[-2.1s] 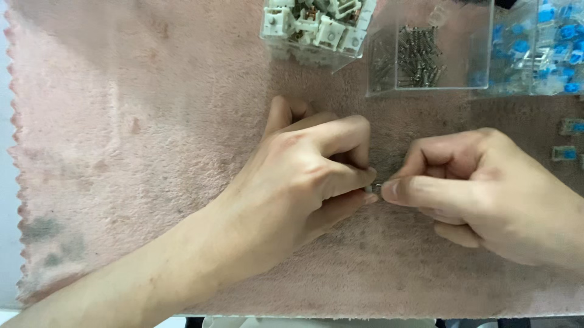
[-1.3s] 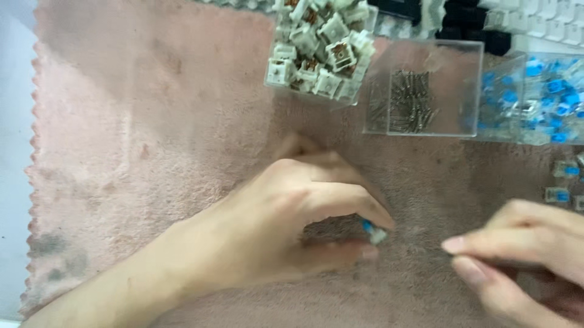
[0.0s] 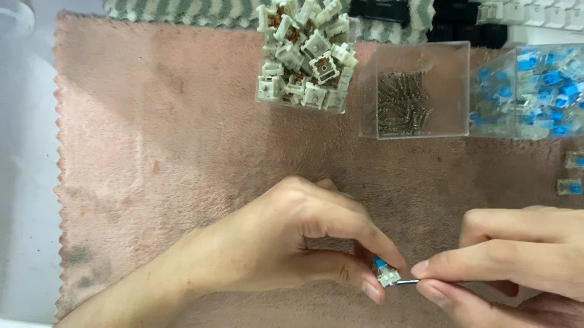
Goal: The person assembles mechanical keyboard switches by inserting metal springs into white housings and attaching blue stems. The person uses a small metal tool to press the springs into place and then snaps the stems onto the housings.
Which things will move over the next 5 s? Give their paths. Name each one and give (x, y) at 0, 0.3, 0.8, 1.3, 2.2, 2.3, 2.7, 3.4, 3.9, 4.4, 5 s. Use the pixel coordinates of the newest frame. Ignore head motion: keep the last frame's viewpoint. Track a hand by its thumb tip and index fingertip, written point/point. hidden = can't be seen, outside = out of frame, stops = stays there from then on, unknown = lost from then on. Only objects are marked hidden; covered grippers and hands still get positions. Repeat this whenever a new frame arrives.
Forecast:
keyboard switch with blue stem: (386, 272) (384, 275) (382, 261) (390, 246) (397, 256) (397, 259) (395, 267) (422, 277) (421, 285) (421, 280) (417, 279)
small metal screwdriver: (415, 282) (410, 282) (403, 275) (415, 267) (470, 281) (486, 273) (460, 228) (471, 238) stops
left hand: (380, 296)/(401, 273) (380, 300)/(399, 274) (383, 281)/(394, 258) (392, 266)/(395, 239) (396, 292)/(395, 248) (392, 290)/(393, 253) (384, 295)/(390, 258) (408, 304)/(430, 255) (412, 306)/(439, 270) (409, 296)/(434, 267) (410, 303)/(414, 269)
right hand: (422, 289)/(407, 269) (420, 290)/(406, 271) (409, 295)/(401, 280) (410, 263)/(415, 255) (439, 261)/(430, 255) (447, 253)/(439, 243) (428, 234)/(435, 212) (420, 288)/(432, 260) (405, 298)/(431, 268) (417, 300)/(432, 269) (420, 285)/(434, 258)

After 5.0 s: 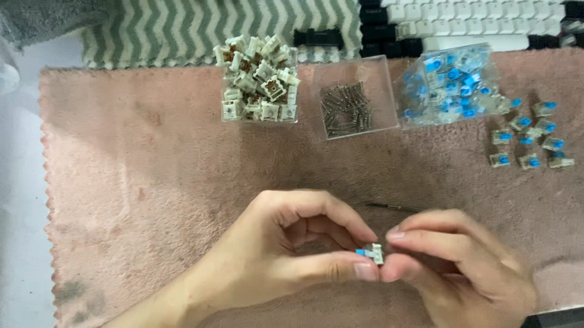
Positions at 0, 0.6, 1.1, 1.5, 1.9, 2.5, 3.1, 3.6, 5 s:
keyboard switch with blue stem: (372, 253) (373, 238) (373, 243) (373, 243) (378, 232) (374, 225) (370, 231) (364, 236) (368, 236)
small metal screwdriver: (403, 209) (427, 215) (436, 272) (442, 273) (444, 270) (430, 259) (425, 260) (427, 259) (437, 251)
left hand: (367, 273)/(371, 247) (364, 260)/(383, 229) (364, 269)/(379, 236) (366, 275)/(380, 240) (365, 250)/(390, 223) (362, 236)/(387, 212) (366, 251)/(382, 224) (368, 252)/(376, 229) (369, 261)/(375, 223)
right hand: (385, 265)/(394, 239) (431, 216)/(435, 217) (429, 266)/(418, 251) (423, 262)/(406, 248) (426, 250)/(411, 241) (428, 240)/(410, 238) (427, 242)/(410, 243) (415, 240)/(402, 240) (411, 246)/(407, 236)

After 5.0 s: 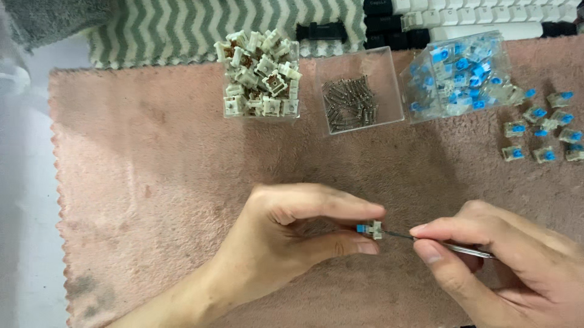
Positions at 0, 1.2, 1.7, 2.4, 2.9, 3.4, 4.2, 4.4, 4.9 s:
keyboard switch with blue stem: (371, 230) (369, 242) (367, 228) (373, 209) (369, 215) (364, 202) (379, 230) (367, 230) (354, 236)
small metal screwdriver: (442, 244) (401, 248) (422, 249) (392, 226) (380, 233) (435, 203) (429, 210) (427, 212) (422, 217)
left hand: (373, 255)/(379, 216) (371, 259)/(377, 231) (374, 259)/(377, 215) (361, 230)/(379, 187) (354, 231)/(375, 204) (366, 220)/(368, 194) (375, 249)/(383, 223) (366, 244)/(366, 225) (345, 251)/(349, 231)
right hand: (417, 240)/(413, 230) (419, 257)/(411, 245) (407, 242)/(407, 237) (398, 234)/(386, 218) (380, 245)/(360, 238) (427, 207)/(417, 194) (380, 247)/(381, 217) (372, 244)/(377, 218) (360, 246)/(369, 225)

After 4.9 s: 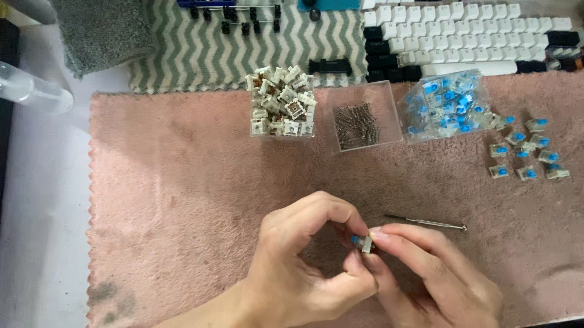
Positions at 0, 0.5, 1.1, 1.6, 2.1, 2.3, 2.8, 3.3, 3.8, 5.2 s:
keyboard switch with blue stem: (363, 243) (361, 249) (380, 234) (383, 227) (382, 230) (381, 231) (378, 248) (372, 244) stops
small metal screwdriver: (426, 222) (426, 222) (426, 222) (426, 222) (438, 217) (432, 213) (443, 214) (443, 214) (443, 214) hidden
left hand: (356, 257)/(360, 237) (351, 263)/(358, 244) (375, 244)/(381, 225) (380, 252)/(388, 206) (380, 252)/(386, 215) (380, 244)/(384, 223) (380, 252)/(402, 225) (359, 244)/(384, 227) (366, 248)/(382, 235) (363, 240)/(373, 234)
right hand: (368, 254)/(376, 235) (363, 254)/(375, 241) (388, 243)/(389, 225) (426, 223)/(429, 201) (444, 222)/(442, 220) (429, 222)/(428, 204) (383, 255)/(366, 240) (384, 246)/(359, 223) (381, 251)/(362, 221) (376, 249)/(371, 254)

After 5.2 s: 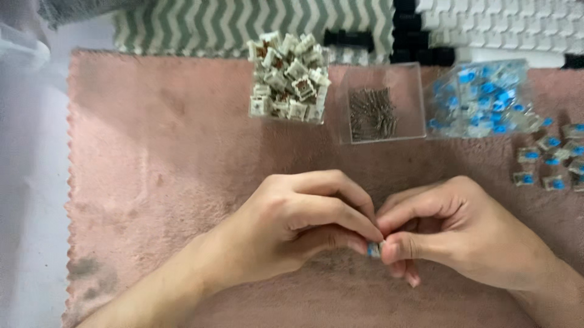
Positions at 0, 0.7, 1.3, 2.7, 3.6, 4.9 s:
keyboard switch with blue stem: (375, 249) (382, 241) (372, 267) (384, 212) (370, 209) (370, 228)
left hand: (368, 244)/(380, 239) (371, 236)/(385, 227) (357, 277)/(372, 260) (374, 223)/(389, 196) (355, 222)/(375, 191) (363, 238)/(373, 218)
right hand: (380, 251)/(373, 254) (386, 244)/(376, 242) (378, 270)/(379, 278) (396, 224)/(390, 203) (379, 219)/(387, 196) (378, 239)/(376, 225)

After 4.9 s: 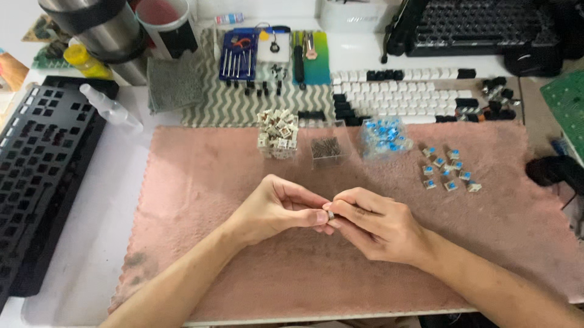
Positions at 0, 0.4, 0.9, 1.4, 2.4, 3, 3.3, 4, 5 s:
keyboard switch with blue stem: (329, 214) (330, 207) (325, 196) (323, 205) (333, 199) (331, 199) (329, 208) (326, 217) (329, 219)
small metal screwdriver: hidden hidden (370, 207) (383, 212) (375, 211) (377, 215) (372, 218) (365, 222) (368, 224)
left hand: (325, 219)/(333, 212) (328, 224)/(335, 196) (324, 212)/(327, 195) (324, 218)/(324, 202) (329, 205)/(336, 193) (334, 210)/(339, 187) (330, 215)/(331, 200) (328, 221)/(329, 210) (324, 229)/(332, 214)
right hand: (336, 222)/(331, 208) (338, 216)/(331, 202) (363, 215)/(362, 207) (388, 217)/(389, 217) (356, 212)/(348, 205) (360, 215)/(352, 211) (358, 222)/(349, 212) (347, 224)/(348, 218) (347, 226)/(347, 224)

